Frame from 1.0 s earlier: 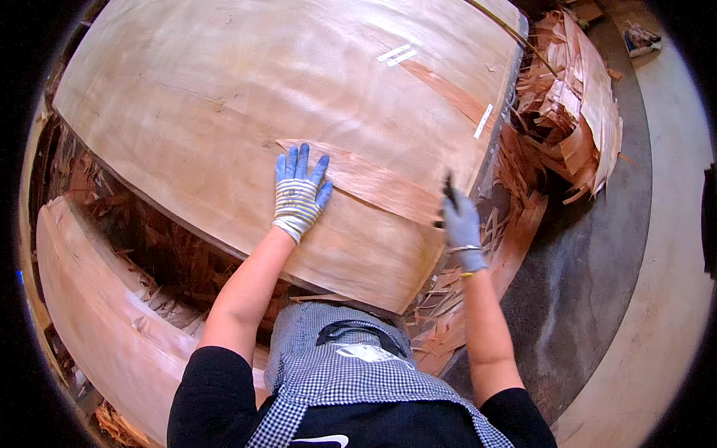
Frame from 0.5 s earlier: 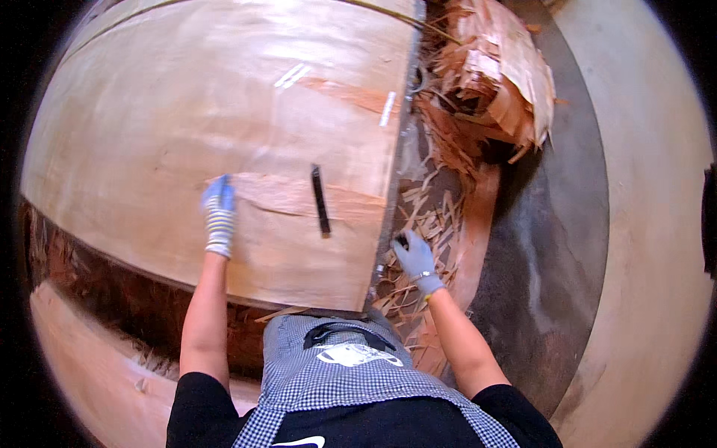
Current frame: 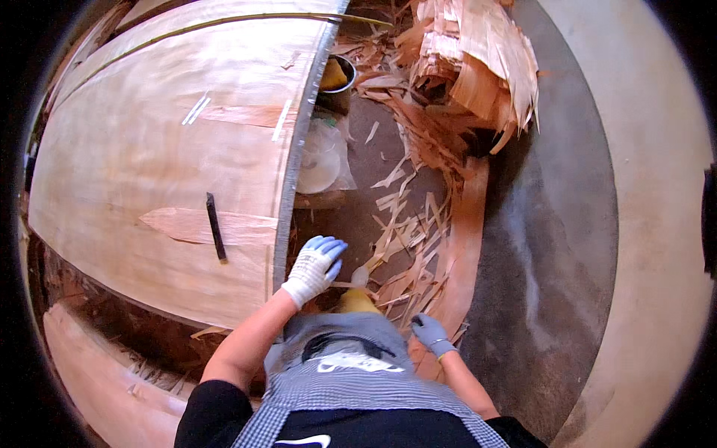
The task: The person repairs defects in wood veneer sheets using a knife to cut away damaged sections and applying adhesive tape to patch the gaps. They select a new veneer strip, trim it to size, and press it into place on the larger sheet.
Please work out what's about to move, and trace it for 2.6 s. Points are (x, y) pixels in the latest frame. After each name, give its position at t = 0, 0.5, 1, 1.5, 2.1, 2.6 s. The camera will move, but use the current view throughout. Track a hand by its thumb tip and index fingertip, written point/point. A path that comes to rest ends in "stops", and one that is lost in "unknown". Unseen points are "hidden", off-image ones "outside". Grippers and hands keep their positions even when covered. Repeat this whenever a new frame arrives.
white adhesive tape strip: hidden hidden (368, 133) (382, 32) (334, 68) (340, 47)
left hand: (338, 261)/(343, 244) (314, 166)/(302, 154) (407, 143)/(405, 142) (439, 63)/(433, 52) (364, 44)/(356, 43) (362, 26)/(367, 30)
right hand: (412, 322)/(416, 318) (444, 281)/(445, 274) (422, 159)/(414, 166) (382, 7)/(347, 40) (392, 76)/(380, 78) (389, 55)/(385, 59)

